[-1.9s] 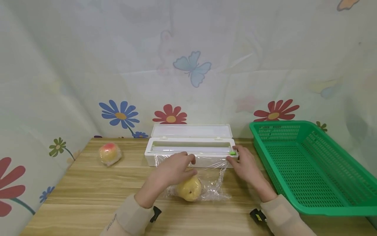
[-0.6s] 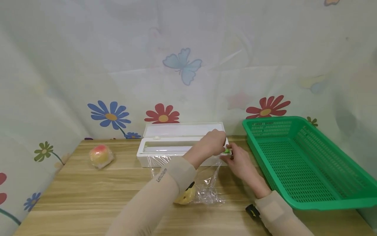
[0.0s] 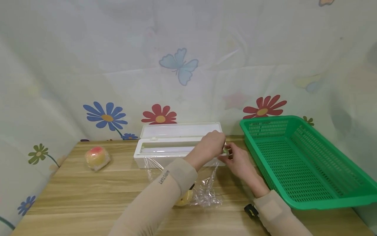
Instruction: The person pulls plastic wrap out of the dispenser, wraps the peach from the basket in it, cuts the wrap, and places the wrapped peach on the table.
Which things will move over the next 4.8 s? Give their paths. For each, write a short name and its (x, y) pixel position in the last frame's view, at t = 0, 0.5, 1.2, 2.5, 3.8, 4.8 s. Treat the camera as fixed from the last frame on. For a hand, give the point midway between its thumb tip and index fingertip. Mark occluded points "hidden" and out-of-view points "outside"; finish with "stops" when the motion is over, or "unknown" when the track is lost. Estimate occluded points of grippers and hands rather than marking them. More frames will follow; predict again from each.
green sliding cutter tab: (224, 151) (224, 152) (220, 151) (183, 151) (158, 153) (137, 153)
left hand: (221, 148) (221, 145) (218, 144) (182, 149) (159, 151) (141, 152)

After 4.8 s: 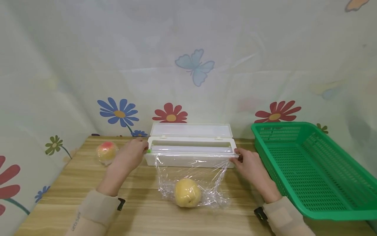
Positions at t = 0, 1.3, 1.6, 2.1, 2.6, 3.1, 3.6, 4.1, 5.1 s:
yellow and red peach: (188, 193) (190, 191) (191, 191) (194, 193) (194, 195) (193, 194) (194, 193) (195, 188) (197, 190)
sheet of clear plastic wrap: (192, 180) (196, 180) (197, 181) (199, 187) (199, 189) (196, 191) (194, 190) (194, 187) (190, 190)
left hand: (151, 149) (196, 189) (197, 185) (197, 187) (199, 183) (197, 182) (198, 183) (197, 181) (179, 189)
right hand: (234, 154) (234, 152) (235, 151) (238, 148) (234, 146) (216, 162) (202, 193) (203, 187) (203, 187)

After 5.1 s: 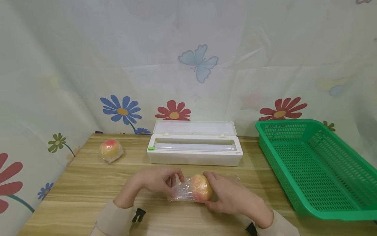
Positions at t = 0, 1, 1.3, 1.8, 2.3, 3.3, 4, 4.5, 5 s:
yellow and red peach: (201, 188) (201, 186) (202, 185) (204, 184) (206, 168) (201, 169) (203, 167) (201, 169) (195, 160)
sheet of clear plastic wrap: (195, 188) (193, 185) (197, 185) (201, 183) (204, 168) (201, 168) (203, 167) (202, 169) (199, 159)
left hand: (183, 187) (180, 174) (187, 194) (194, 186) (200, 166) (194, 155) (205, 157) (204, 164) (194, 153)
right hand: (207, 186) (205, 185) (206, 181) (207, 180) (210, 167) (204, 168) (206, 166) (205, 168) (216, 155)

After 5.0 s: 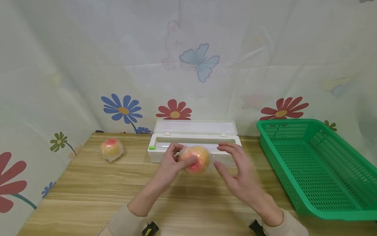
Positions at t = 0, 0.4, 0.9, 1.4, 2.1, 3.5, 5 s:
yellow and red peach: (196, 159) (191, 151) (196, 154) (204, 160) (205, 164) (211, 164) (169, 163)
sheet of clear plastic wrap: (200, 159) (199, 150) (201, 152) (204, 159) (205, 163) (211, 164) (169, 163)
left hand: (194, 152) (188, 146) (194, 150) (201, 157) (203, 162) (209, 160) (176, 160)
right hand: (216, 154) (215, 160) (212, 156) (210, 158) (209, 162) (209, 162) (219, 168)

